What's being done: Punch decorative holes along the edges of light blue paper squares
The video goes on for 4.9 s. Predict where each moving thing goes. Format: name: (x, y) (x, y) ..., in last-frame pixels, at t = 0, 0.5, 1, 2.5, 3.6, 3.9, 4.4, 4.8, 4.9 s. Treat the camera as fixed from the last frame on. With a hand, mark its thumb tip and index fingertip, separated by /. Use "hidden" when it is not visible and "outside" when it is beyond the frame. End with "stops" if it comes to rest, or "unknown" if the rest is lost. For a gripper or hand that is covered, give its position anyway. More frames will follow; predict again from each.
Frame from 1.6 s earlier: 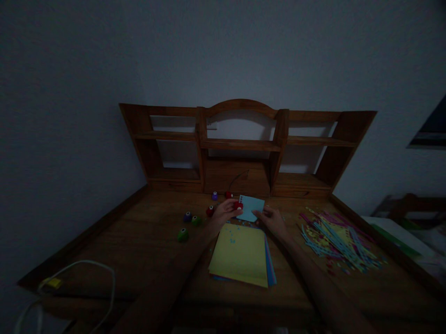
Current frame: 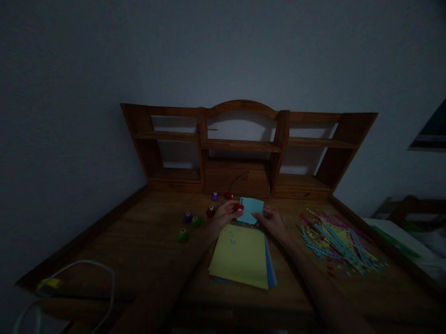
red craft punch: (238, 207) (238, 207) (238, 206) (237, 207) (239, 207) (238, 208) (237, 205) (227, 199) (224, 200)
left hand: (243, 213)/(239, 203) (243, 213)/(240, 202) (243, 213)/(240, 203) (242, 213)/(239, 204) (243, 213)/(240, 204) (243, 213)/(241, 205) (241, 210)/(240, 204) (231, 201)/(229, 198) (228, 199)/(228, 199)

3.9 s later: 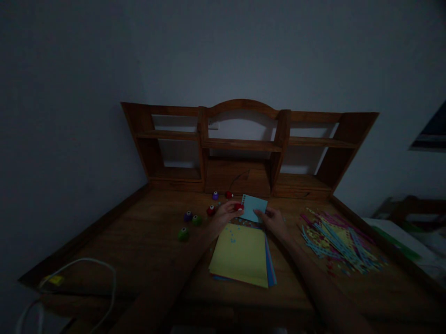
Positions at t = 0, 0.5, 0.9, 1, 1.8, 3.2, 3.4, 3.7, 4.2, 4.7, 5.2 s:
light blue paper square: (254, 208) (254, 206) (254, 207) (255, 207) (255, 208) (266, 201) (266, 201) (265, 202) (256, 204) (256, 205) (253, 208)
red craft punch: (238, 207) (237, 204) (227, 198) (224, 200) hidden (219, 211) (219, 211) (219, 211) hidden hidden hidden
green craft punch: (197, 220) (197, 220) (197, 220) (197, 220) (197, 220) (197, 220) (202, 218) (212, 214) (226, 210) (237, 206) (235, 206)
left hand: (243, 212)/(241, 204) (241, 209)/(240, 203) (231, 200)/(229, 197) (228, 198)/(228, 198) (223, 211)/(229, 204) unknown
right hand: (257, 210)/(255, 211) (259, 209)/(256, 208) (260, 209)/(257, 208) (260, 209)/(257, 208) (261, 209)/(258, 210) (271, 202)/(266, 203) (271, 202)/(266, 203) (270, 203)/(265, 204) (262, 207)/(259, 207) (263, 207)/(260, 206) (259, 209)/(258, 212)

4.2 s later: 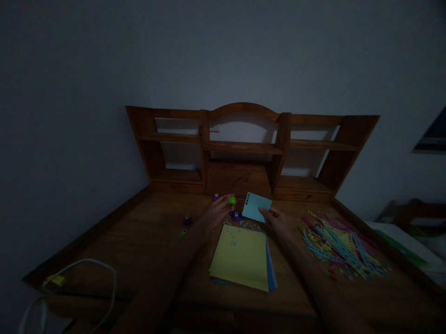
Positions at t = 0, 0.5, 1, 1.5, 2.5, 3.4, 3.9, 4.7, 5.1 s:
green craft punch: (226, 212) (237, 208) (235, 208) (238, 210) (240, 210) stops

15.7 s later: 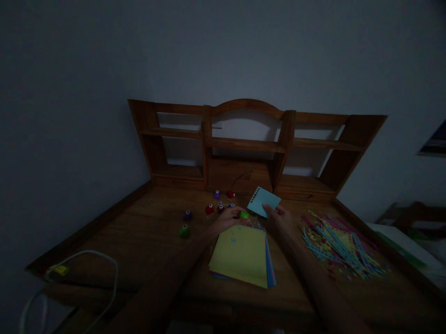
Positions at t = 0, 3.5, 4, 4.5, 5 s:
light blue paper square: (263, 202) (272, 198) (276, 197) (284, 196) (286, 195)
green craft punch: (244, 215) (213, 210) stops
right hand: (266, 207)/(264, 205) (273, 203)/(272, 200) (278, 202)/(276, 201) (285, 201)/(284, 205) (288, 199)/(288, 208)

